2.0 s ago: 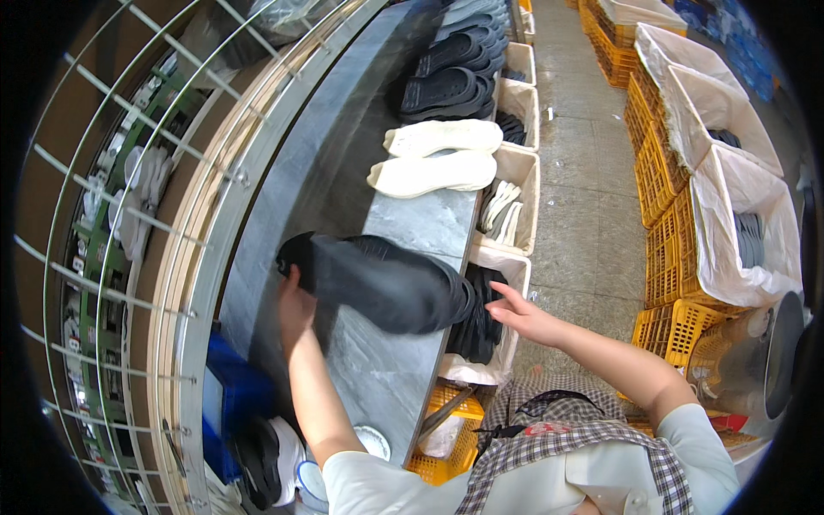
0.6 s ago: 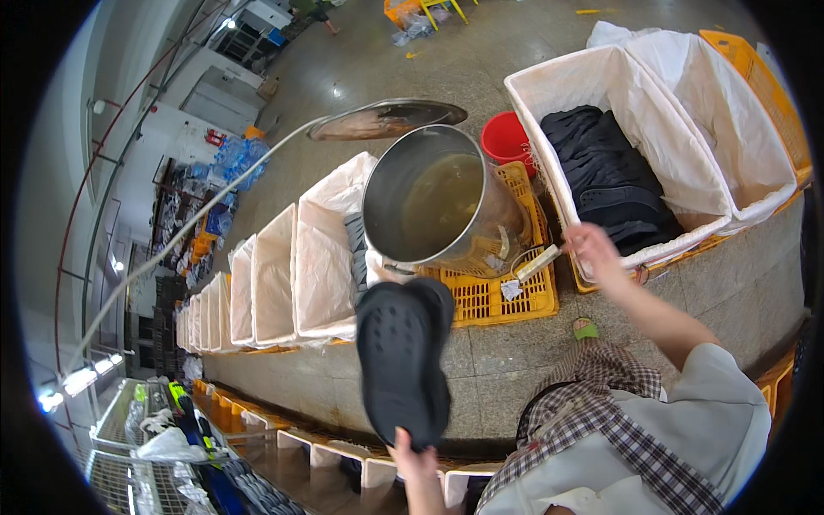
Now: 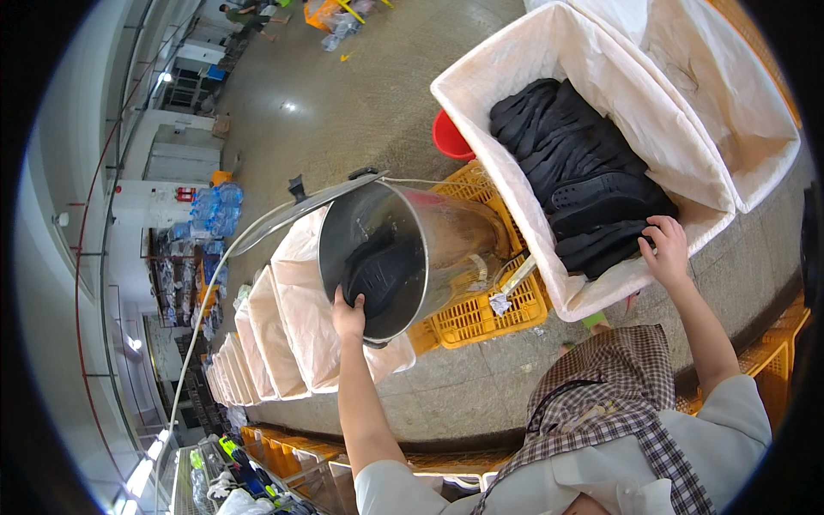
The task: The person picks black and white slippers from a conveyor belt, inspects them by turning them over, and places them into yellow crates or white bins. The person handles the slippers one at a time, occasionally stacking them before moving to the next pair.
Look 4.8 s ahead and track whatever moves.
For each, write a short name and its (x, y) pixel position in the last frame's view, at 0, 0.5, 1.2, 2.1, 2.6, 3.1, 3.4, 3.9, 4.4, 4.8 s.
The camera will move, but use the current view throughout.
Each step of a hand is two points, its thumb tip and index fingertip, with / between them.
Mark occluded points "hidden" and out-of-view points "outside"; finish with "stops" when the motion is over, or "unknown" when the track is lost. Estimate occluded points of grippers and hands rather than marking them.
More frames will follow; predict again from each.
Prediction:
stack of black slipper soles: (381, 274) (398, 257) (336, 283) (328, 325) (430, 224) (617, 193) (622, 219) (618, 214) (607, 205) (607, 205)
stack of black slipper soles: (608, 202) (608, 202) (608, 202) (596, 197) (599, 232) (618, 264) (629, 250) (626, 243) (626, 243) hidden
left hand: (360, 297)/(339, 285) (395, 275)/(390, 254) (320, 323)/(304, 305) (319, 385)/(320, 389) (430, 324)/(416, 328) (573, 223)/(589, 198) (579, 235)/(587, 210) (605, 250)/(591, 205) (612, 235)/(588, 204) (616, 375)/(588, 375)
right hand: (645, 242)/(650, 235) (647, 240)/(652, 239) (644, 237)/(650, 240) (624, 214)/(622, 182) (630, 242)/(627, 239) (621, 254)/(621, 257) (631, 263)/(631, 255) (697, 236)/(689, 222) (685, 269)/(679, 258) (664, 231)/(651, 223)

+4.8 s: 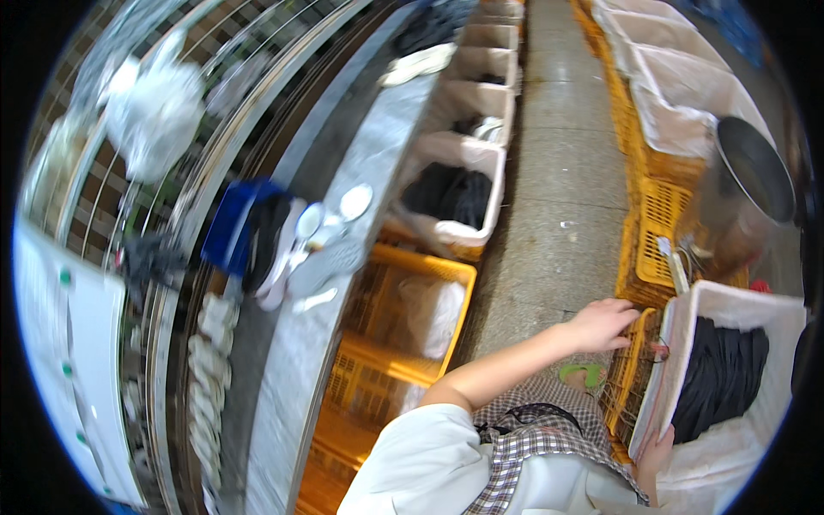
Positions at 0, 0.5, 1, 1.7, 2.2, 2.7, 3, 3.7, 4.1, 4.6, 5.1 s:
stack of white slipper soles: hidden (210, 327) (210, 327) (228, 319) (292, 421) (330, 462) (352, 474) (360, 475) (357, 485) (363, 490) (365, 496)
left hand: (623, 346)/(634, 314) (376, 406)/(364, 386) (247, 370)/(234, 366) (240, 317)/(242, 314) (323, 459)/(320, 428) (346, 432)/(348, 406) (368, 438)/(379, 418) (370, 441)/(382, 421) (391, 463)/(380, 428) (381, 464)/(386, 433) (379, 472)/(386, 447)
right hand: (658, 433)/(668, 423) (685, 407)/(703, 400) (627, 423)/(648, 409) (475, 468)/(479, 452) (350, 398)/(331, 394) (365, 470)/(368, 419) (375, 482)/(394, 430) (385, 485)/(392, 449) (394, 501)/(402, 466) (424, 482)/(402, 470) (432, 489)/(415, 471)

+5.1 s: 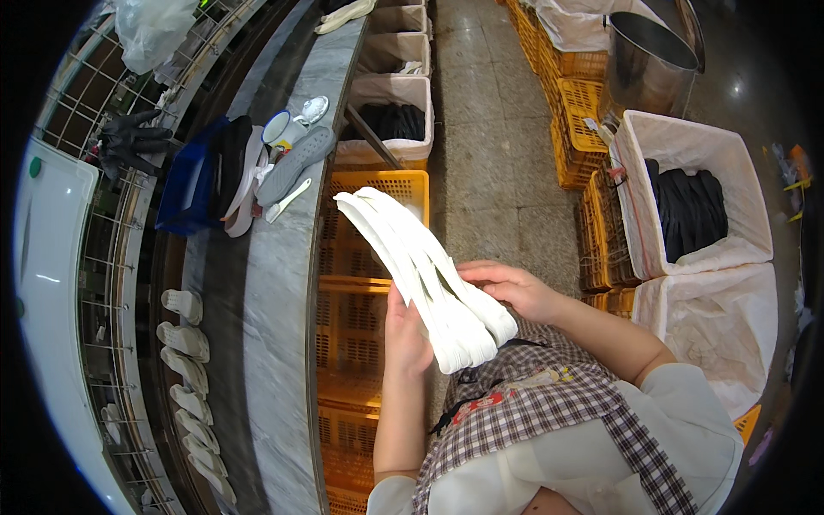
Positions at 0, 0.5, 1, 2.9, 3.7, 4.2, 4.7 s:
stack of white slipper soles: (425, 278) (417, 286) (418, 287) (270, 260) stops
stack of white slipper soles: (183, 305) (183, 305) (183, 305) (185, 302) (267, 242) (438, 256) (464, 279)
left hand: (418, 291)/(414, 264) (387, 309)/(415, 290) (385, 291)/(412, 280) (212, 318)/(201, 321) (302, 349)/(301, 314) (406, 266)/(418, 248) (432, 277)/(456, 270)
right hand: (484, 292)/(456, 277) (487, 287)/(453, 255) (482, 286)/(443, 271) (406, 337)/(411, 333) (368, 273)/(368, 244) (451, 292)/(449, 248) (467, 281)/(459, 270)

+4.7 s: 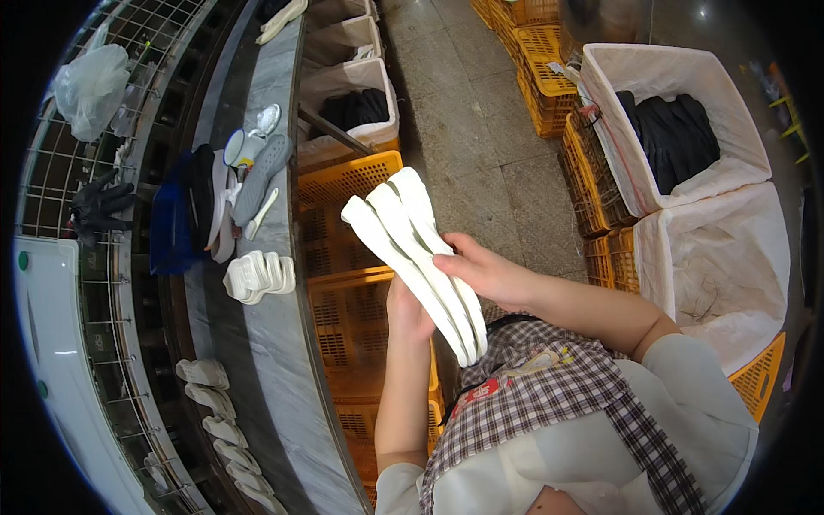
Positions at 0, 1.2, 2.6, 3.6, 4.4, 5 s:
stack of white slipper soles: (418, 261) (402, 276) (376, 277) (268, 329) (266, 316) (266, 316)
stack of white slipper soles: (202, 373) (202, 373) (202, 373) (202, 373) (215, 375) (274, 413)
left hand: (407, 259)/(431, 246) (394, 258)/(396, 234) (335, 314)/(353, 283) (261, 334)/(277, 321) (226, 383)/(231, 381) (334, 467)/(324, 449)
right hand: (435, 259)/(432, 247) (456, 275)/(430, 239) (487, 244)/(442, 240) (408, 328)/(399, 324) (382, 355)/(388, 348) (399, 412)/(387, 370)

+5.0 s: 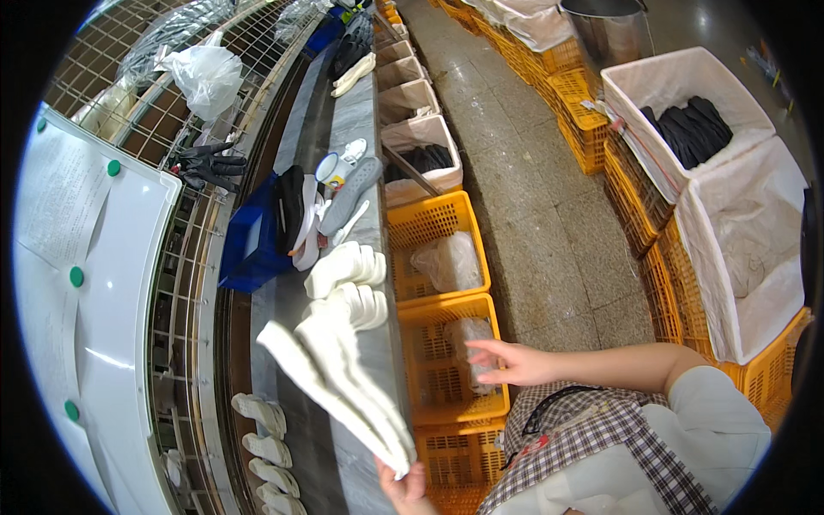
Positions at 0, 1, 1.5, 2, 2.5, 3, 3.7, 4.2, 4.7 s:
stack of white slipper soles: (345, 386) (507, 451) (496, 452) (477, 448) (480, 456) (504, 441) (486, 448) (491, 441) (472, 441)
left hand: (396, 462)/(389, 443) (480, 418)/(513, 397) (487, 413)/(508, 397) (488, 425)/(489, 394) (515, 433)/(494, 403) (473, 438)/(454, 417) (480, 446)/(471, 414) (446, 460)/(474, 420) (432, 458)/(452, 426)
right hand: (483, 377)/(471, 342) (513, 417)/(511, 391) (517, 448)/(502, 408) (517, 473)/(508, 411) (525, 430)/(513, 403) (537, 411)/(519, 403) (541, 446)/(515, 420) (552, 415)/(518, 410) (558, 395)/(523, 405)

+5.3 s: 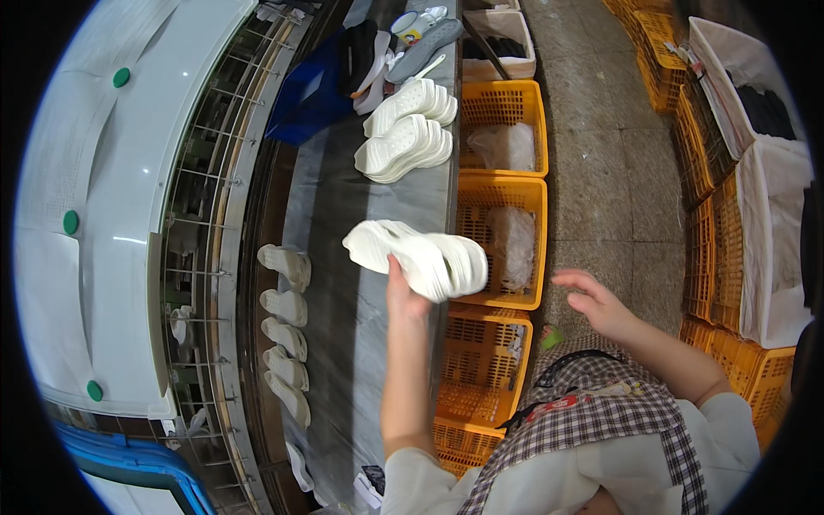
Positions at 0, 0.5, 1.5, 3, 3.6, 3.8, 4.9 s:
stack of white slipper soles: (416, 260) (392, 226) stops
stack of white slipper soles: (285, 265) (285, 265) (368, 335) (590, 293) (577, 267) (579, 266) (609, 279)
left hand: (387, 253)/(415, 241) (348, 259)/(353, 262) (391, 401)/(390, 379) (554, 261)/(580, 256) (573, 284)/(567, 247) (571, 282)/(569, 247) (561, 282)/(562, 258)
right hand: (566, 299)/(554, 283) (570, 309)/(564, 303) (466, 331)/(466, 318) (591, 263)/(574, 255) (607, 327)/(598, 255) (609, 326)/(600, 257) (636, 306)/(614, 275)

